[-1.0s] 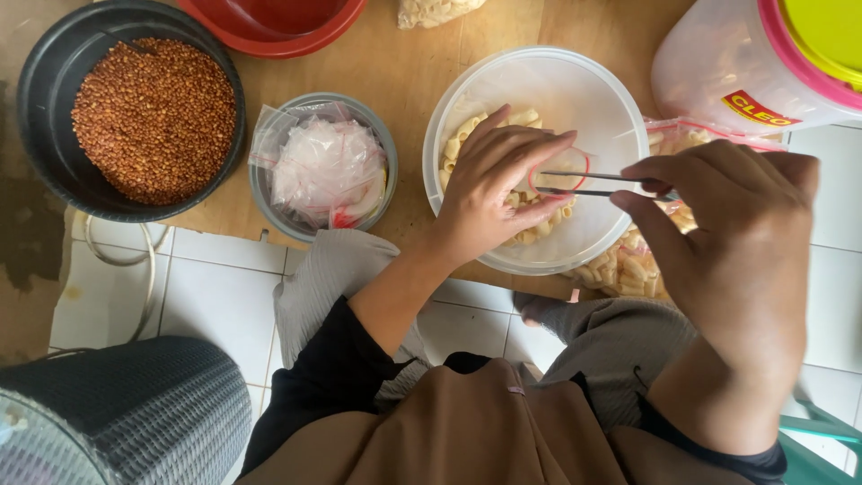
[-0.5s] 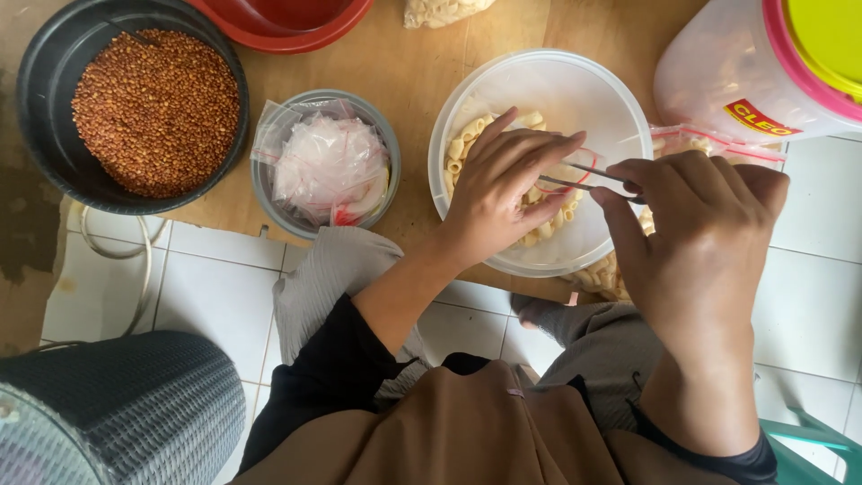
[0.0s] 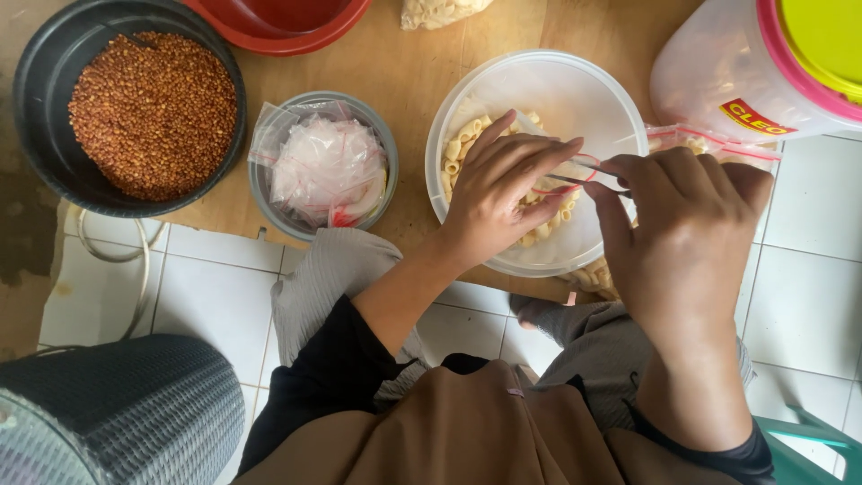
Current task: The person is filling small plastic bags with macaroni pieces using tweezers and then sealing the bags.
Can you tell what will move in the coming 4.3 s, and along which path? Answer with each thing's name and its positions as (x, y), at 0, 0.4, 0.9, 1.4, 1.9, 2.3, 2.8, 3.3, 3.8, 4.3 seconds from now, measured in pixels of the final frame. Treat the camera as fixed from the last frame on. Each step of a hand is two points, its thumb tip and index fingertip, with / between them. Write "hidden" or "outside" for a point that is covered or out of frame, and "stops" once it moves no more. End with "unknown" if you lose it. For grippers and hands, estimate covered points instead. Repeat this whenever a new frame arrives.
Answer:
metal tweezers: (603, 179) (676, 177) (573, 203) (709, 128) (633, 195) (615, 215) (598, 213) (596, 200) (631, 185) (589, 181)
small clear zip bag with red seal: (560, 175) (528, 138) (506, 162) (525, 190) (531, 202) (553, 206) (555, 204) (552, 192) (536, 166) (499, 163)
pale macaroni piece: hidden hidden hidden (609, 113) (527, 214) hidden hidden hidden hidden (509, 211)
left hand: (576, 180)/(574, 146) (553, 154)/(530, 90) (484, 111)/(525, 91) (531, 140)/(573, 143) (558, 188)/(587, 183) (562, 216)/(591, 202) (564, 221)/(594, 194) (561, 207)/(591, 172) (554, 183)/(569, 134) (476, 96)/(548, 99)
right hand: (590, 175)/(614, 173) (694, 188)/(718, 160) (588, 189)/(595, 190) (769, 144)/(782, 130) (662, 196)/(672, 180) (613, 214)/(620, 208) (604, 214)/(616, 204) (588, 198)/(612, 200) (650, 191)/(667, 179) (628, 172)/(634, 183)

